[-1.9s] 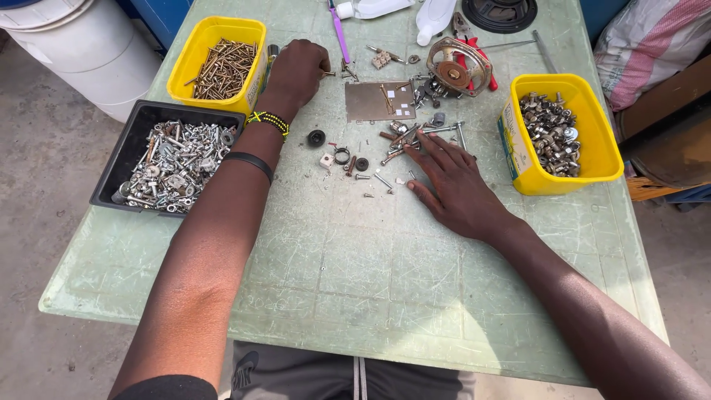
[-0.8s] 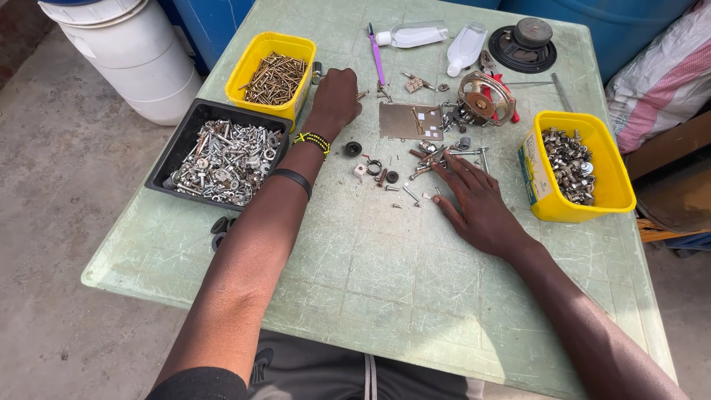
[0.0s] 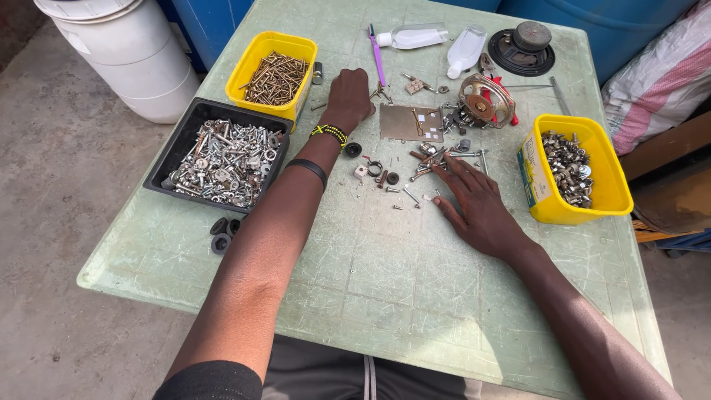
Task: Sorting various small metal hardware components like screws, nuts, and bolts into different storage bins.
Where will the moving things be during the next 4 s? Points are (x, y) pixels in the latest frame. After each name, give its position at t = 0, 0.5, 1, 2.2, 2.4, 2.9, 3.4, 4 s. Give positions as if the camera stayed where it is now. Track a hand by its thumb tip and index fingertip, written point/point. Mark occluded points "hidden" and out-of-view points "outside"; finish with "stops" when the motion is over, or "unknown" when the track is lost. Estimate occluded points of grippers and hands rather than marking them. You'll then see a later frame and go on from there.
bunch of brass screws: (372, 96) (367, 88) (365, 109) (348, 107) (349, 107) (339, 103) (331, 102) (322, 100)
brass screw: hidden hidden hidden hidden hidden (341, 87) (282, 8) hidden
left hand: (365, 108)/(362, 89) (374, 95)/(365, 93) (375, 113)/(370, 104) (350, 114)/(354, 102) (352, 110)/(356, 100) (345, 95)/(330, 86) (340, 114)/(344, 89) (329, 97)/(332, 85)
right hand: (438, 202)/(433, 166) (445, 184)/(437, 163) (383, 102)/(370, 96) (320, 49)/(293, 33) (289, 39)/(273, 11) (341, 89)/(334, 84) (284, 1)/(288, 4) (329, 110)/(326, 82)

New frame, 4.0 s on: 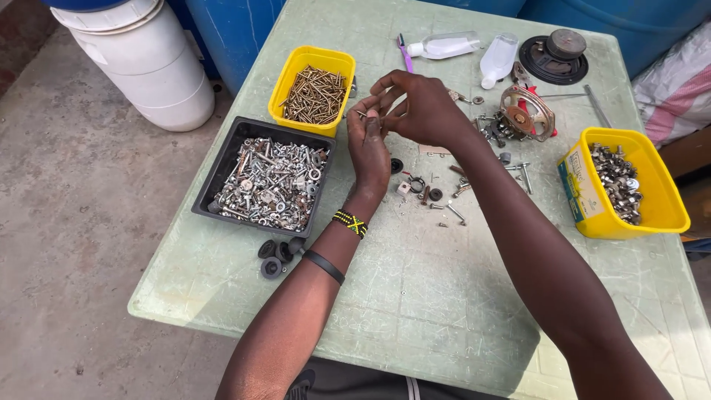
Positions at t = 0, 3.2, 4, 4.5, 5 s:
handful of mixed screws and nuts: hidden hidden hidden (464, 189) (624, 180)
right hand: (378, 127)/(375, 99) (587, 176)/(598, 148) (583, 177)/(595, 148) (581, 174)/(588, 148) (610, 154)/(605, 151)

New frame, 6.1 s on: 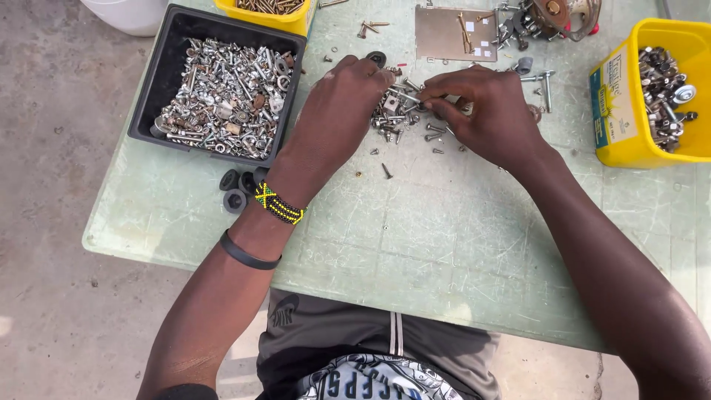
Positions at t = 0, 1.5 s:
small silver bolt: (408, 97) (438, 80)
left hand: (346, 95)/(384, 77) (430, 89)/(436, 60)
right hand: (422, 107)/(419, 91) (446, 80)/(435, 83)

